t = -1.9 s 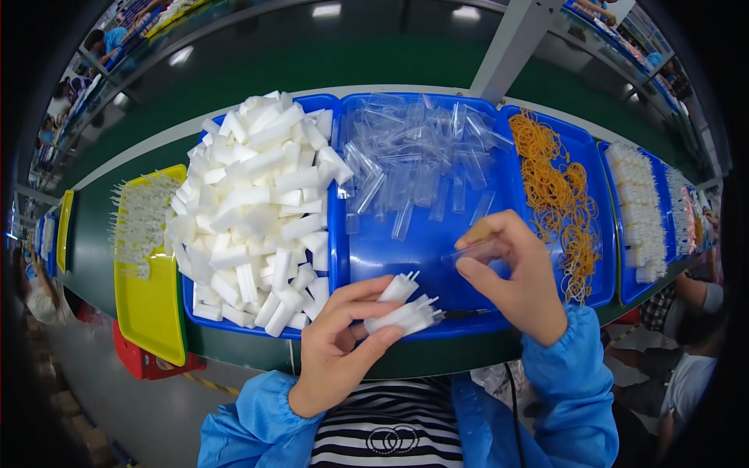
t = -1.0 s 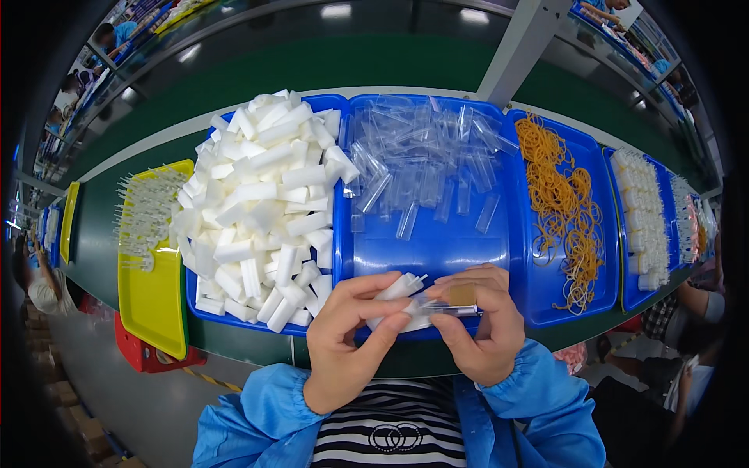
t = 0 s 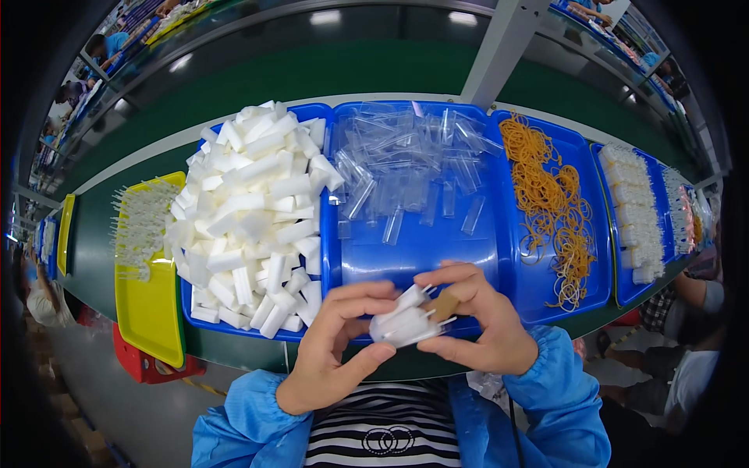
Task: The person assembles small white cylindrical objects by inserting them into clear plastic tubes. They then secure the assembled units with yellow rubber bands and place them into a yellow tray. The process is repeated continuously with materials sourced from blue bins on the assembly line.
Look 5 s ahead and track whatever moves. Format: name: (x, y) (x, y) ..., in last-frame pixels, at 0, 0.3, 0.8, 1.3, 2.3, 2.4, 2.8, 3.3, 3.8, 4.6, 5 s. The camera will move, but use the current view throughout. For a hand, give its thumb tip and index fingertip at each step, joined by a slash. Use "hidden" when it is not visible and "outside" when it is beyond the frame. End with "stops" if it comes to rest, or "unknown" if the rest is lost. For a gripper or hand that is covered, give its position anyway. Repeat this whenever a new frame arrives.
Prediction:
white foam wedge assembly on pronged holder: (406, 319) (406, 315) (410, 294) (400, 294) (54, 291) (53, 308) (43, 270) (278, 294) (404, 284) (399, 282) (401, 279)
clear plastic sleeve: (473, 215) (472, 237) (470, 273) (469, 254) (477, 244) (478, 242) (481, 238) (482, 250) (468, 254) (437, 283) (435, 287)
left hand: (393, 347)/(383, 301) (393, 344)/(400, 311) (408, 315)/(417, 286) (404, 315)/(404, 286) (59, 301)/(57, 296) (52, 307)/(51, 305) (42, 273)/(42, 278) (262, 328)/(256, 300) (396, 310)/(396, 280) (400, 301)/(400, 276) (406, 308)/(406, 280)
right hand: (423, 346)/(432, 307) (480, 257)/(468, 236) (479, 262)/(482, 236) (481, 235)/(478, 221) (486, 239)/(484, 204) (476, 243)/(473, 207) (473, 250)/(474, 208) (472, 252)/(478, 210) (456, 266)/(472, 228) (424, 295)/(438, 270) (424, 302)/(430, 277)

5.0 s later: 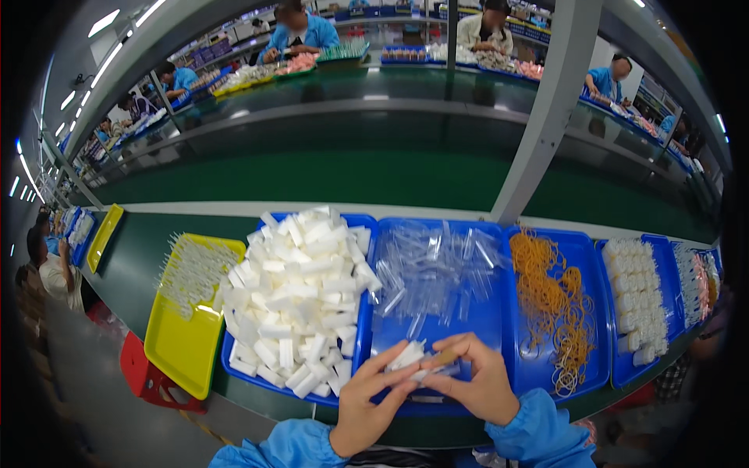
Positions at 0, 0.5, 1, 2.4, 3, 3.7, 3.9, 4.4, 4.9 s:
white foam wedge assembly on pronged holder: (412, 363) (420, 377) (412, 363) (429, 385) (421, 387) (415, 378) (413, 377) (414, 376) (420, 379)
clear plastic sleeve: (438, 371) (442, 387) hidden hidden hidden hidden hidden hidden hidden
clear plastic sleeve: hidden hidden (446, 368) (432, 374) hidden hidden hidden hidden hidden
clear plastic sleeve: hidden hidden hidden hidden hidden (461, 361) (451, 369) (439, 379) (451, 377)
left hand: (413, 386)/(416, 364) (416, 396)/(421, 378) (416, 389)/(422, 363) (415, 413)/(412, 391) (416, 406)/(412, 378) (409, 396)/(405, 376) (408, 398)/(407, 378) (409, 394)/(411, 375) (405, 402)/(402, 382)
right hand: (427, 381)/(435, 363) (412, 268)/(415, 236) (443, 380)/(446, 355) (437, 408)/(444, 383) (468, 326)/(482, 300) (461, 372)/(469, 339) (453, 379)/(455, 353) (449, 383)/(448, 364) (452, 383)/(465, 354)

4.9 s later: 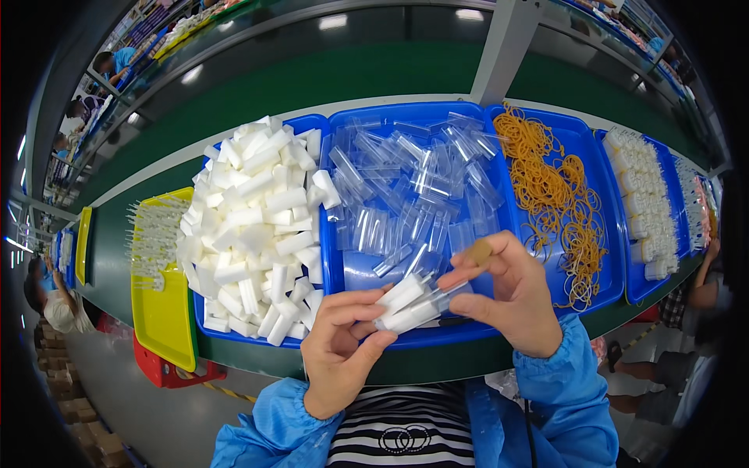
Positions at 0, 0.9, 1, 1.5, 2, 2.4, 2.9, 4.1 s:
white foam wedge assembly on pronged holder: (407, 304) (393, 307) (384, 301) (399, 302) (392, 302) (397, 305) (400, 302) (413, 339)
clear plastic sleeve: hidden hidden hidden (454, 272) (441, 293) (433, 314) (434, 300) hidden
left hand: (394, 336)/(385, 311) (380, 340)/(374, 291) (370, 332)/(360, 279) (394, 329)/(391, 301) (390, 327)/(387, 303) (399, 329)/(399, 306) (396, 323)/(397, 293) (414, 347)/(436, 325)
right hand: (448, 307)/(460, 267) (460, 301)/(445, 275) (460, 293)/(440, 276) (448, 291)/(461, 236) (436, 304)/(444, 267) (431, 320)/(435, 295) (427, 311)/(427, 285) (418, 363)/(407, 302)

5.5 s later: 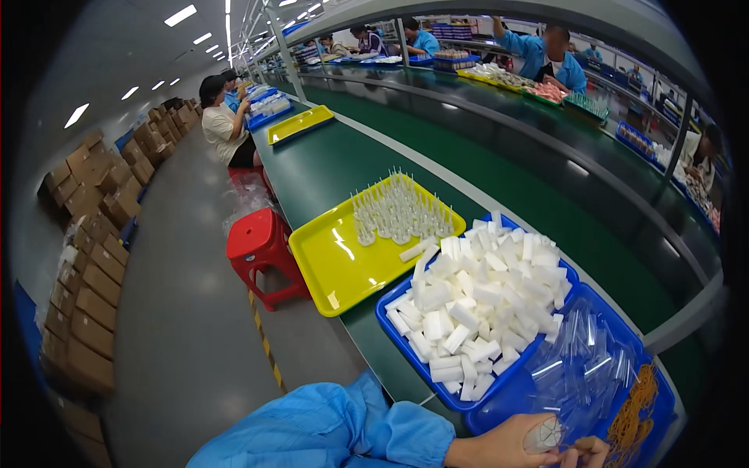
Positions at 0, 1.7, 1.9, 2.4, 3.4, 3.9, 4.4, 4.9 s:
white foam wedge assembly on pronged holder: (543, 436) (535, 438) (521, 454) outside (536, 454) (528, 457) (535, 446) (521, 452)
yellow rubber band: hidden hidden hidden hidden (538, 451) (530, 454) (534, 447) (521, 451)
left hand: (551, 459)/(553, 442) (546, 459)/(541, 462) (541, 456)/outside (530, 463)/(572, 420) outside/(551, 425) outside/(544, 426) outside/(546, 410) (493, 464)/(522, 434)
right hand: (572, 453)/(581, 442) outside outside/(556, 450) (514, 463)/(540, 447) outside/(558, 438) outside/(555, 439) (517, 467)/(569, 431) outside/(550, 442)

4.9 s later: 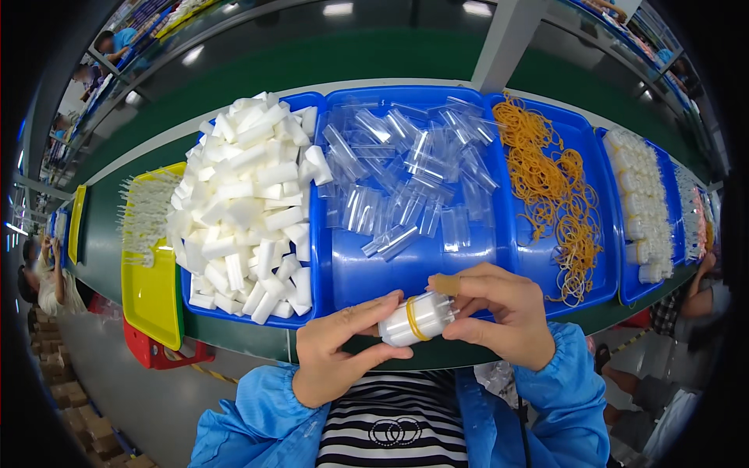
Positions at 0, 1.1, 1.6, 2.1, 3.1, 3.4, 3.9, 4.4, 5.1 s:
white plastic pronged holder: hidden hidden hidden hidden (360, 313) (380, 311) (383, 321) (363, 315) (284, 305)
white foam wedge: hidden hidden hidden hidden (383, 283) (414, 278) (406, 279) (380, 319) (292, 290)
left hand: (405, 349)/(396, 300) (271, 332)/(253, 291) (154, 340)/(146, 329) (152, 267)/(144, 258) (362, 348)/(363, 338) (373, 343)/(389, 332) (372, 353)/(386, 343) (363, 340)/(355, 329) (299, 322)/(278, 320)
right hand: (444, 334)/(436, 284) (656, 272)/(670, 260) (417, 252)/(394, 235) (433, 259)/(422, 251) (378, 285)/(377, 246) (397, 285)/(399, 251) (417, 260)/(401, 236) (398, 305)/(387, 291) (290, 221)/(273, 202)

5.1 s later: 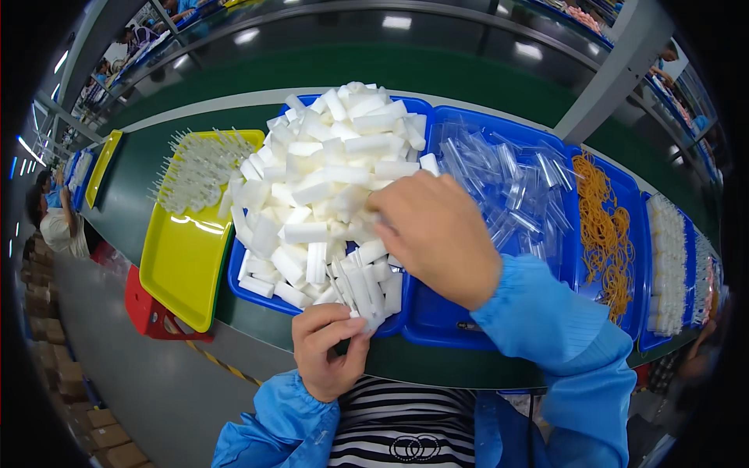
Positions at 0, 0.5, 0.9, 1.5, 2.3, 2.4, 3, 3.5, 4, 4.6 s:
white plastic pronged holder: (358, 307) (414, 329) (373, 321) (403, 326) (364, 324) (343, 312) (409, 328) (409, 333) (337, 308) (417, 339)
white foam wedge: (370, 292) (433, 324) (387, 305) (417, 321) hidden hidden hidden hidden hidden hidden
white foam wedge: hidden (423, 311) (369, 311) (400, 316) hidden hidden hidden hidden hidden hidden
white foam wedge: hidden hidden hidden (435, 246) (358, 315) (339, 301) hidden hidden hidden hidden
white foam wedge: hidden hidden hidden hidden hidden hidden (424, 283) (408, 324) hidden hidden
left hand: (365, 326)/(355, 322) (400, 354)/(417, 347) (374, 343)/(362, 340) (388, 359)/(405, 350) (367, 343)/(347, 341) (351, 334)/(334, 333) (391, 368)/(412, 354) (396, 356)/(387, 345) (349, 337)/(342, 335) (404, 377)/(425, 367)
right hand: (386, 222)/(375, 199) (443, 307)/(435, 289) (408, 272)/(396, 242) (442, 240)/(426, 217) (408, 281)/(410, 254) (386, 252)/(389, 222) (438, 275)/(435, 246) (424, 342)/(422, 308) (365, 219)/(347, 198) (450, 281)/(443, 261)

